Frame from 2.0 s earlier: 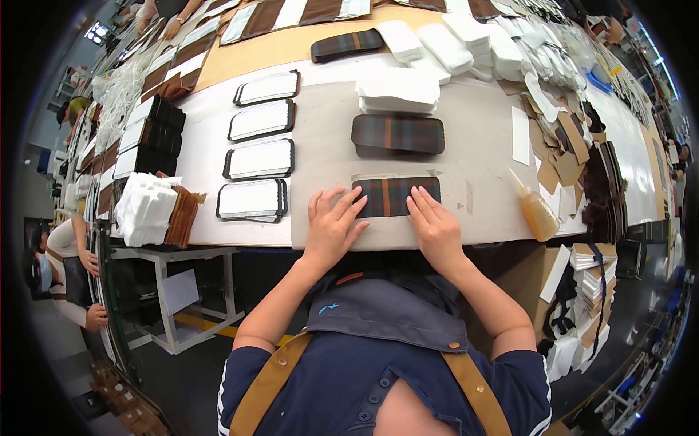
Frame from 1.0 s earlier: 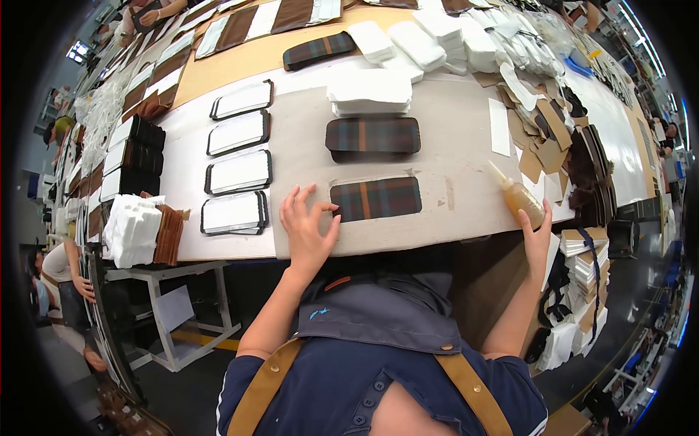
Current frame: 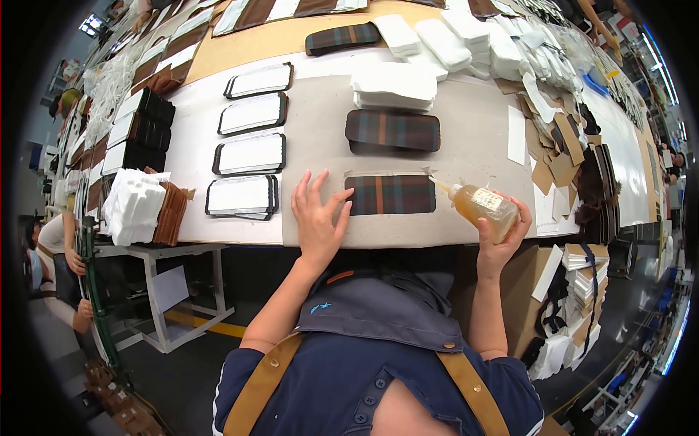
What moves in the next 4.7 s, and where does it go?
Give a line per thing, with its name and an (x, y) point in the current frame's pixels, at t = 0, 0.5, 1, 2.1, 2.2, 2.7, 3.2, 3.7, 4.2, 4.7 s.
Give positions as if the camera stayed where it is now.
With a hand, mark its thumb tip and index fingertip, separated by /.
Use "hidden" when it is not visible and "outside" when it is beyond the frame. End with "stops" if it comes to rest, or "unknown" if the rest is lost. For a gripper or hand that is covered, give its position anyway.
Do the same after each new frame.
amber glue squeeze bottle: (483, 209) (480, 208) (474, 210) (396, 203) (405, 184) (404, 159) (405, 182) (497, 163) (487, 165) (493, 191)
right hand: (477, 217)/(514, 198) (478, 214)/(510, 196) (467, 218)/(505, 200) (389, 219)/(425, 181) (407, 201)/(443, 157) (414, 167)/(425, 122) (415, 191)/(417, 142) (518, 160)/(517, 140) (502, 162)/(511, 139) (510, 191)/(511, 164)

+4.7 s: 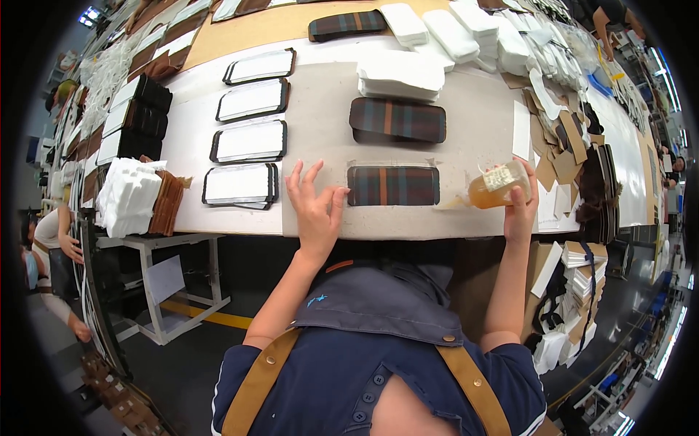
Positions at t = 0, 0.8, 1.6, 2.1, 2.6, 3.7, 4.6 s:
amber glue squeeze bottle: (498, 185) (481, 242) (409, 240) (532, 206) stops
thin white padding sheet: hidden hidden hidden hidden (400, 69) (511, 73) (413, 168)
left hand: (344, 190)/(343, 193) (337, 189)/(334, 184) (325, 193)/(332, 176) (324, 191)/(332, 174) (323, 191)/(332, 175) (420, 124)/(413, 93) (374, 165)/(386, 166)
right hand: (515, 187)/(516, 160) (486, 257)/(514, 239) (404, 267)/(449, 227) (554, 221)/(554, 213) (396, 87)/(397, 74) (521, 95)/(514, 89) (446, 175)/(444, 170)

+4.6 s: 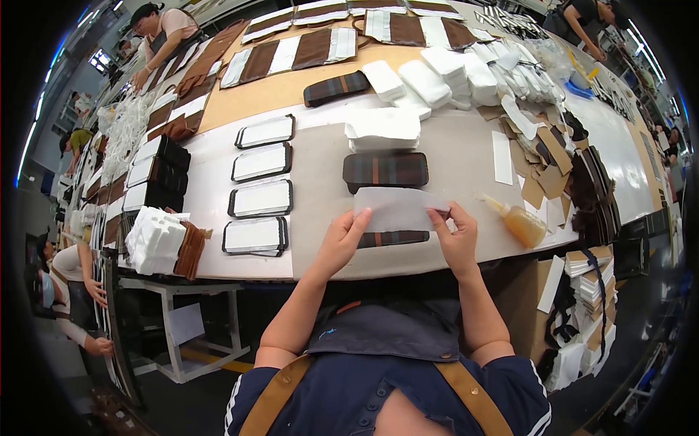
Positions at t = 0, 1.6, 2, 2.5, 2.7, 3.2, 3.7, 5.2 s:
thin white padding sheet: (400, 209) (384, 226) (384, 227) (384, 226) (383, 226) (385, 226) (380, 228) (380, 228)
white rectangular card strip: (502, 158) (502, 158) (502, 158) (502, 158) (502, 158) (502, 158) (502, 158) (431, 189)
left hand: (364, 210)/(377, 210) (358, 236)/(347, 236) (357, 236)/(347, 232) (358, 235)/(352, 215) (359, 235)/(364, 223) (352, 235)/(358, 223) (355, 244)/(348, 218) (396, 268)/(394, 238)
right hand: (430, 211)/(428, 207) (416, 229)/(428, 227) (416, 228)/(428, 227) (422, 225)/(430, 224) (421, 224)/(424, 215) (421, 227)/(425, 213) (427, 233)/(436, 206) (475, 204)/(475, 203)

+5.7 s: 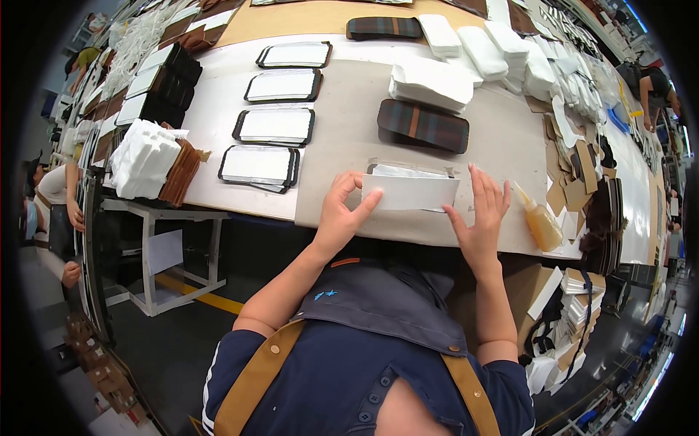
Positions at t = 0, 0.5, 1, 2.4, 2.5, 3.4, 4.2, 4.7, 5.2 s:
dark plaid fabric panel: (411, 174) (411, 174) (411, 174) (411, 174) (411, 174) (411, 188) (349, 142) (281, 52) (295, 53)
thin white padding sheet: (411, 173) (411, 173) (411, 173) (411, 173) (411, 173) (411, 189) (348, 142) (281, 52) (295, 53)
white rectangular card strip: (410, 193) (422, 181) (410, 185) (408, 187) (408, 187) (411, 187) (351, 142) (282, 51) (295, 53)
dark plaid fabric panel: (423, 124) (423, 124) (423, 124) (423, 124) (423, 124) (423, 124) (423, 124) (417, 126) (407, 182)
left hand: (380, 195)/(373, 193) (364, 184)/(359, 171) (364, 192)/(366, 178) (360, 193)/(370, 182) (360, 193)/(370, 181) (385, 224)/(382, 184) (312, 139)/(312, 140) (249, 46)/(243, 48) (340, 162)/(346, 142)
right hand: (449, 201)/(468, 172) (441, 200)/(451, 172) (433, 202)/(438, 176) (444, 193)/(444, 181) (445, 193)/(445, 181) (447, 209)/(448, 191) (449, 155)/(457, 135) (444, 147)/(441, 136) (439, 200)/(433, 186)

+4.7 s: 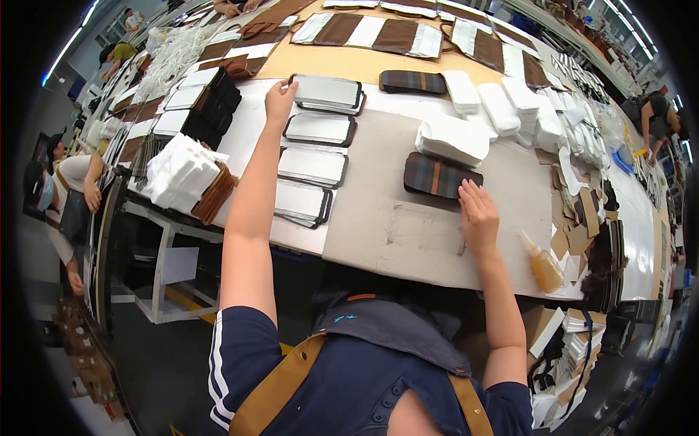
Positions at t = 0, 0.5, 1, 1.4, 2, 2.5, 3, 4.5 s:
dark plaid fabric panel: (325, 93) (339, 96) stops
amber glue squeeze bottle: (544, 269) (544, 269) (544, 269) (542, 265) (535, 266) (507, 261) (505, 262) (457, 219)
thin white padding sheet: (325, 93) (339, 96) stops
white rectangular card strip: (325, 92) (339, 96) stops
dark plaid fabric panel: (442, 178) (428, 227) (427, 232) stops
left hand: (297, 82)/(290, 81) (372, 203)/(381, 186) (398, 254)/(406, 230) (390, 235)/(391, 229) (390, 235)/(381, 236) (390, 234)/(379, 235) (390, 234)/(382, 235) (388, 228)/(386, 224)
right hand: (464, 198)/(462, 188) (456, 245)/(451, 233) (458, 245)/(460, 233) (552, 262)/(567, 257) (545, 277)/(556, 263) (503, 265)/(532, 254) (503, 265)/(529, 256) (459, 230)/(485, 201)

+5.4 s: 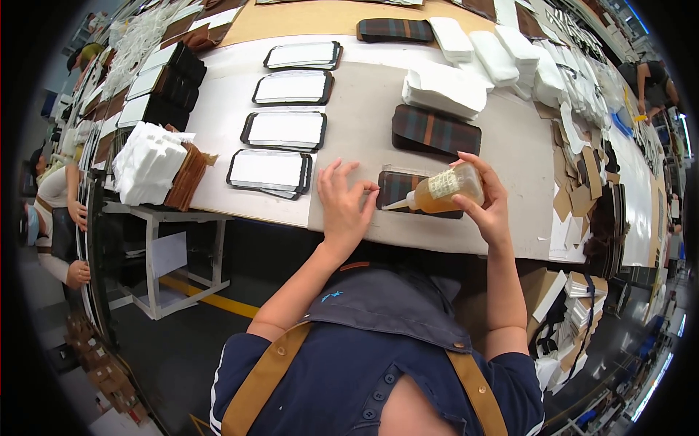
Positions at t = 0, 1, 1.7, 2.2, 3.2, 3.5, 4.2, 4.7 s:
amber glue squeeze bottle: (447, 190) (519, 184) (519, 224) (500, 261) (440, 238) (494, 237) (454, 259) (449, 246)
right hand: (452, 198)/(463, 154) (531, 185)/(544, 162) (538, 225)/(541, 206) (508, 276)/(529, 260) (443, 260)/(480, 224) (517, 246)/(508, 228) (443, 269)/(483, 257) (452, 262)/(484, 235)

